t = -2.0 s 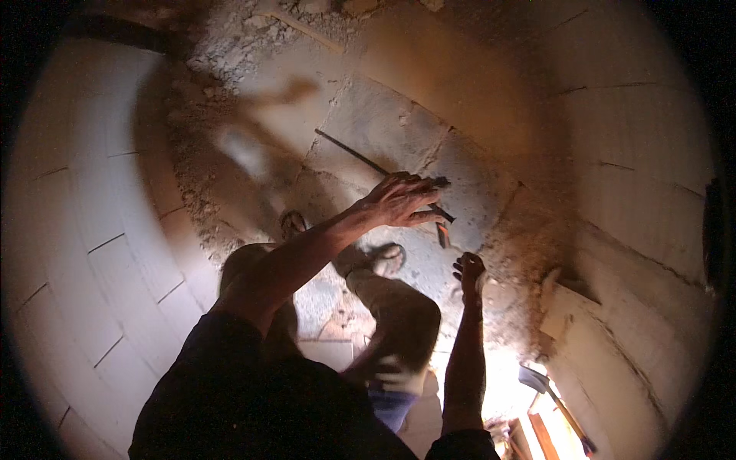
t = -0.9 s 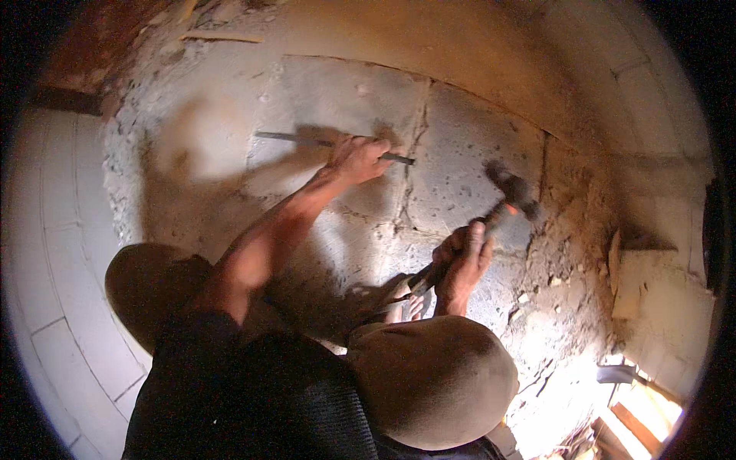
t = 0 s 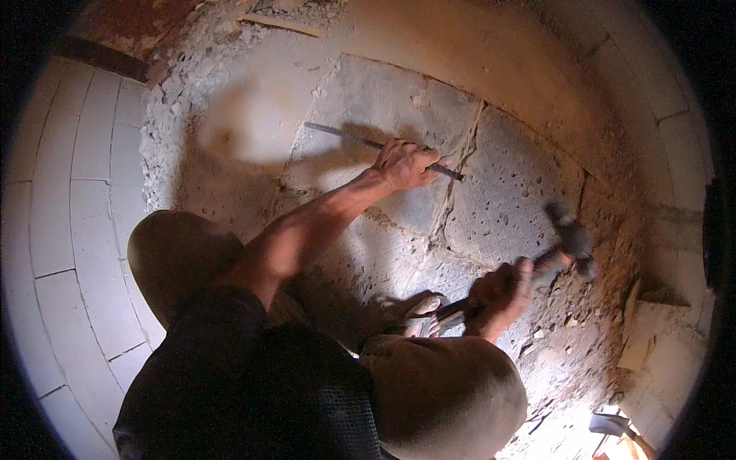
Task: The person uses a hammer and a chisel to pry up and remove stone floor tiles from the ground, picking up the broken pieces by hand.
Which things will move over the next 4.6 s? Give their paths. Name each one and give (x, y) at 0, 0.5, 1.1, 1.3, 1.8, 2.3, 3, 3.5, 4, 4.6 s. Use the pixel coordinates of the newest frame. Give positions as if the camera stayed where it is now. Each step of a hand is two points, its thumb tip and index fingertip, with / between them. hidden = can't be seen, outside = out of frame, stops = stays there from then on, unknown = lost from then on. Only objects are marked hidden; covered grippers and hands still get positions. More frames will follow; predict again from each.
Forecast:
long metal chisel: (383, 147) (384, 129) (383, 125) (390, 124) (391, 124) (389, 122) (392, 123) (393, 122) (383, 130) (393, 130)
hammer with black and orange handle: (531, 268) (475, 219) (513, 224) (552, 246) (568, 263) (577, 268) (500, 218) (500, 223) (508, 229) (493, 231)
left hand: (433, 173)/(440, 160) (432, 151)/(435, 142) (430, 145)/(436, 133) (453, 140)/(437, 137) (447, 142)/(444, 134) (445, 140)/(444, 130) (444, 138)/(430, 135) (441, 138)/(433, 130) (435, 147)/(422, 144) (430, 151)/(426, 145)
right hand: (527, 261)/(512, 284) (461, 218)/(458, 241) (504, 226)/(495, 252) (538, 228)/(521, 251) (567, 248)/(552, 257) (579, 241)/(562, 264) (485, 215)/(479, 220) (486, 215)/(480, 220) (484, 219)/(475, 230) (468, 225)/(467, 233)

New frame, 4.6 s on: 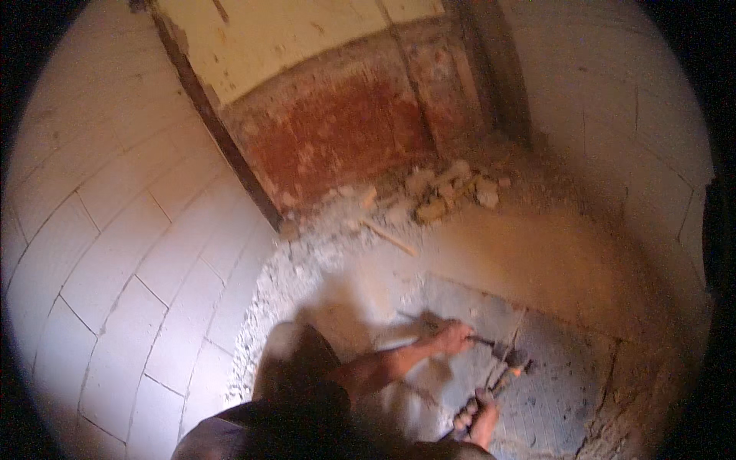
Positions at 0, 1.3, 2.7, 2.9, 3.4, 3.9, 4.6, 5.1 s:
long metal chisel: (444, 329) (421, 340) (431, 337) (434, 343) (437, 343) (437, 345) stops
hammer with black and orange handle: (492, 391) (542, 442) (482, 410) (518, 419) (497, 415) (487, 414) (475, 414) (532, 428)
left hand: (470, 346)/(469, 341) (452, 357)/(449, 351) (458, 358)/(459, 348) (469, 371)/(469, 350) (473, 375)/(480, 347) (470, 378)/(478, 348) (458, 378)/(464, 351) (378, 334)/(359, 313)
right hand: (480, 393)/(479, 400) (540, 425)/(528, 438) (476, 408)/(474, 411) (505, 414)/(501, 414) (496, 407)/(491, 412) (488, 410)/(485, 419) (469, 412)/(467, 415) (524, 438)/(532, 439)

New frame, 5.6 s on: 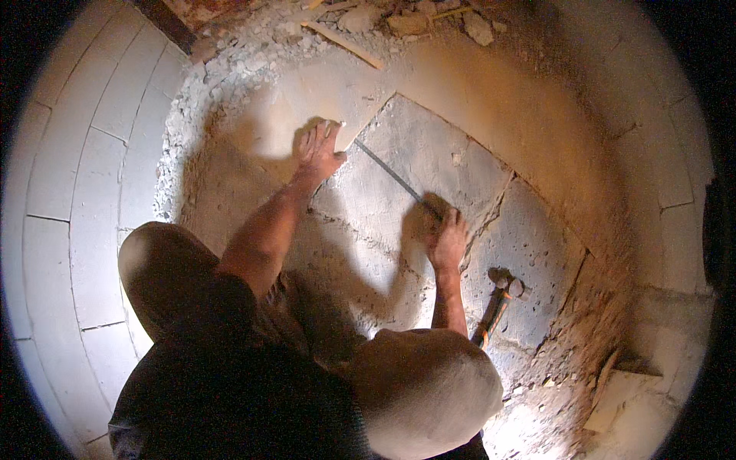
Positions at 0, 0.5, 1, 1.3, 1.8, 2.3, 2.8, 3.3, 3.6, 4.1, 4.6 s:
long metal chisel: (405, 186) (399, 181) (410, 182) (493, 280) outside outside (173, 386) (170, 369) (176, 359) (196, 414) outside
large square beige floor tile: (308, 113) (293, 103) (237, 56) (258, 52) (498, 304) outside outside outside outside outside outside
left hand: (342, 156)/(338, 123) (328, 121)/(348, 82) (203, 49)/(197, 35) (214, 65)/(210, 52) (314, 88)/(347, 66) outside outside outside outside outside outside
right hand: (434, 224)/(449, 207) (430, 217)/(443, 211) (439, 217)/(443, 224) (508, 340)/(503, 350) outside outside (144, 429)/(133, 412) (132, 416)/(116, 400) (131, 392)/(120, 380) (171, 459)/(154, 446) outside

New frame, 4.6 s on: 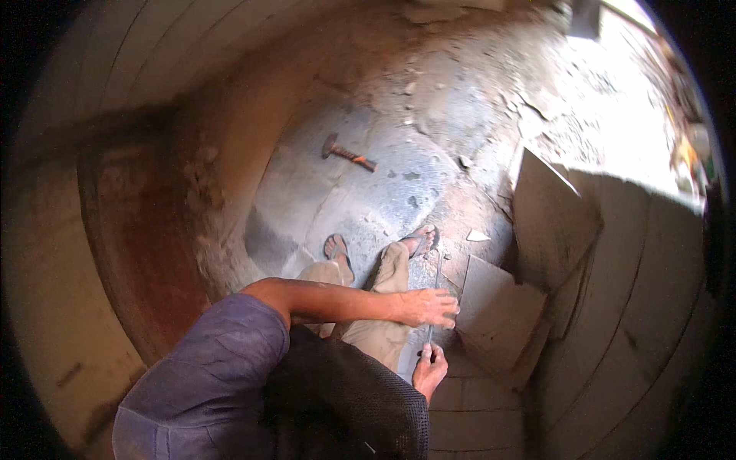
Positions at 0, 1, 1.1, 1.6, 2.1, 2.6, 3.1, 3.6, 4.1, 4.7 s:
long metal chisel: (435, 301) (314, 146) (321, 128) (337, 104) (347, 99) stops
hammer with black and orange handle: (347, 154) (347, 154) (347, 154) (348, 153) (383, 157) (382, 138) (375, 135) (376, 138) (371, 136) (375, 143)
left hand: (435, 320)/(452, 320) (328, 148)/(321, 150) (333, 129)/(326, 132) (348, 108)/(344, 105) (354, 105)/(352, 101) (357, 102)/(353, 100) (353, 104)/(357, 98) (352, 103)/(357, 97) (351, 104)/(353, 98) (350, 104)/(351, 98)
right hand: (427, 347)/(424, 349) (356, 183)/(364, 175) (354, 170)/(361, 154) (370, 165)/(367, 155) (380, 172)/(385, 174) (375, 144)/(378, 148) (366, 145)/(371, 149) (365, 146)/(368, 150) (362, 142)/(365, 145) (373, 146)/(375, 148)

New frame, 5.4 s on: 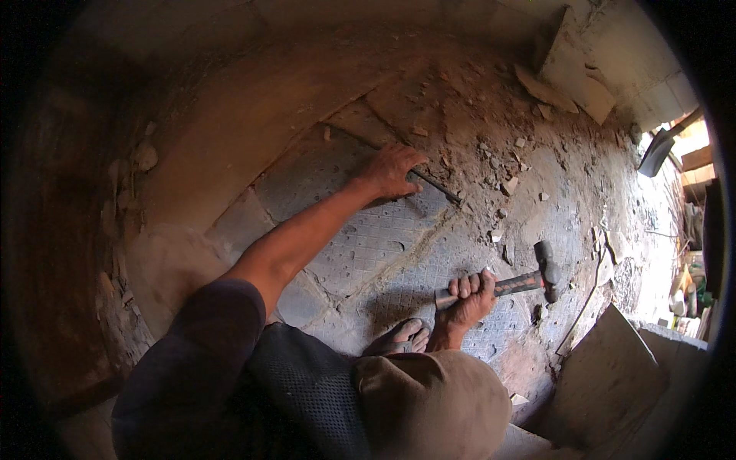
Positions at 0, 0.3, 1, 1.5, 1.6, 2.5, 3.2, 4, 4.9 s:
long metal chisel: (393, 160) (388, 159) (383, 165) (383, 166) (383, 163) (382, 167) (254, 51) (77, 133) (98, 148)
hammer with black and orange handle: (508, 285) (459, 269) (486, 274) (435, 267) (459, 270) (451, 276) (441, 249) stops
left hand: (420, 189)/(424, 159) (412, 194)/(419, 157) (410, 202)/(414, 173) (407, 190)/(411, 176) (408, 185)/(413, 174) (397, 186)/(401, 176) (264, 2)/outside (80, 96)/(88, 89) (83, 106)/(85, 89)
right hand: (481, 270)/(480, 277) (442, 268)/(444, 273) (461, 271)/(462, 278) (411, 270)/(415, 274) (434, 268)/(436, 273) (423, 279)/(428, 282) (440, 281)/(447, 284) (355, 62)/(367, 64) (347, 52)/(347, 58)

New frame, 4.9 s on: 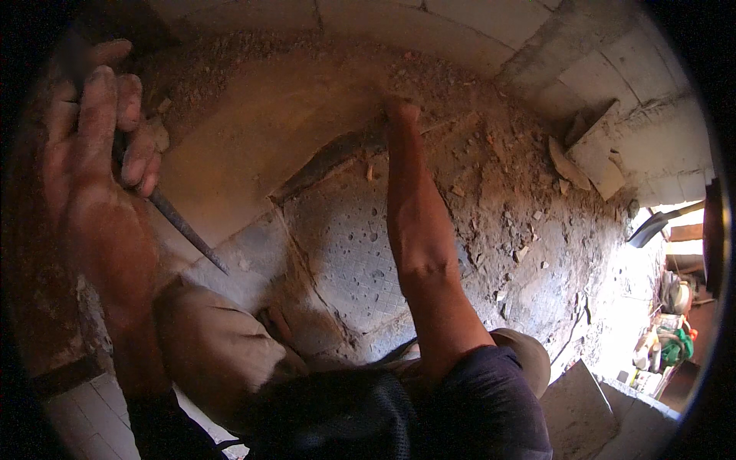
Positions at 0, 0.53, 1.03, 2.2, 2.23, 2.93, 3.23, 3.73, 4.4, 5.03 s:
long metal chisel: (138, 182) (175, 179) (248, 156) (366, 173) (367, 170) (369, 163) (374, 158) (373, 156) (367, 156) (374, 156)
hammer with black and orange handle: (456, 304) (456, 304) (456, 304) (457, 304) (456, 302) (445, 261) (449, 261) (441, 250) (492, 274) (454, 261)
long broken beige tile piece: (333, 129) (490, 94) (543, 183) (547, 207) stops
left hand: (117, 112)/(117, 73) (125, 61)/(141, 77) (278, 67)/(277, 50) (381, 191)/(399, 186) (379, 190)/(396, 186) (379, 176)/(395, 172) (387, 175)/(400, 169) (387, 170)/(396, 162) (381, 170)/(388, 165) (387, 171)/(392, 167)
right hand: (403, 86)/(399, 90) (590, 71)/(578, 64) (601, 226)/(596, 221) (452, 308)/(447, 316) (451, 307)/(445, 314) (447, 258)/(436, 274) (455, 255)/(440, 269) (451, 247)/(436, 264) (492, 262)/(472, 281) (448, 246)/(441, 266)

